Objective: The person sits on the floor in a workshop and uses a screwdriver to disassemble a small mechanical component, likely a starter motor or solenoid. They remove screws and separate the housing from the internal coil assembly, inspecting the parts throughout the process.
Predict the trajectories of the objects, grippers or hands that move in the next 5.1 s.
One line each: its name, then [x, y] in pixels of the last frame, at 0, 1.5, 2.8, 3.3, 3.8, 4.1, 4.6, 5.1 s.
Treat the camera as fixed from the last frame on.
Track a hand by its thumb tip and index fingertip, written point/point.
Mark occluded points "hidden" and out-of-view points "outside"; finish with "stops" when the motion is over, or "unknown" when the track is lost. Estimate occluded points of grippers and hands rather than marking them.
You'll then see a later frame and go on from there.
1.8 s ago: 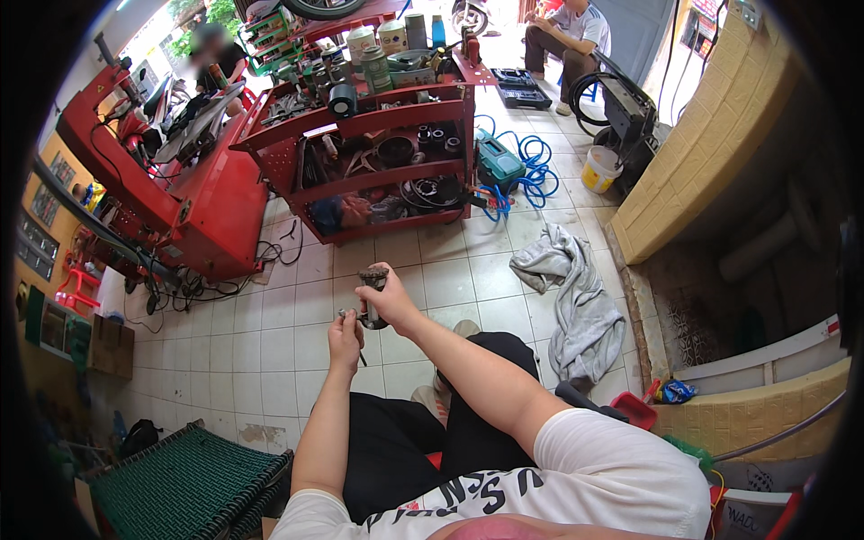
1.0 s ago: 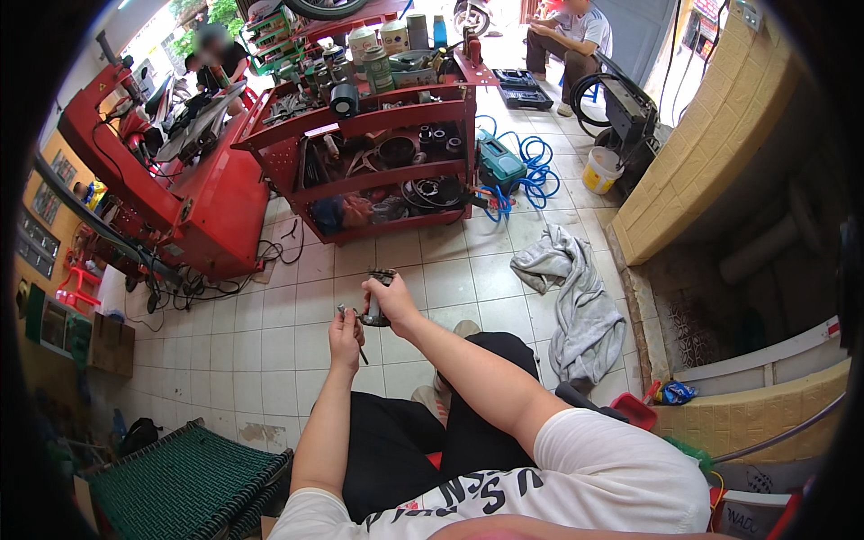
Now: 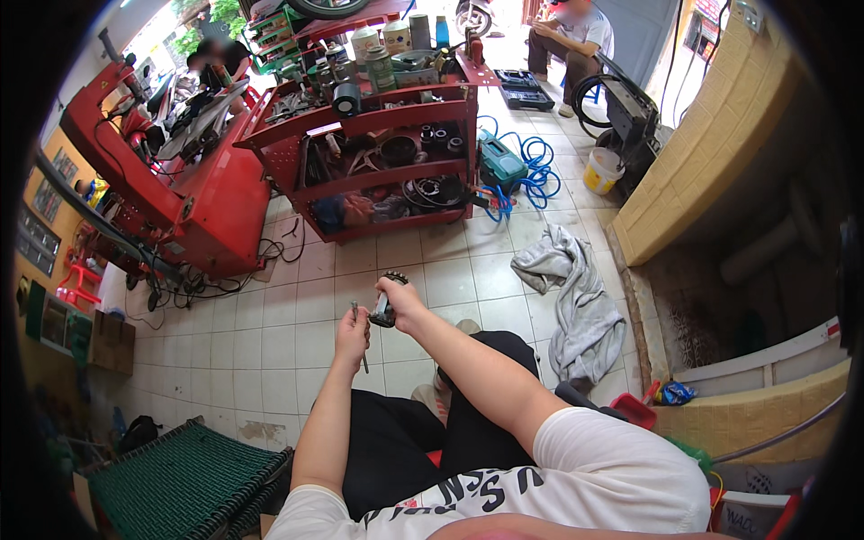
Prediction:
gray metal mechanical component with toothed end: [386, 300] [360, 306] [378, 300] stops
left hand: [362, 308]/[368, 314] [364, 315]/[368, 320] [339, 307]/[346, 297] stops
right hand: [377, 283]/[380, 285] [356, 317]/[358, 292] [374, 281]/[374, 287] stops

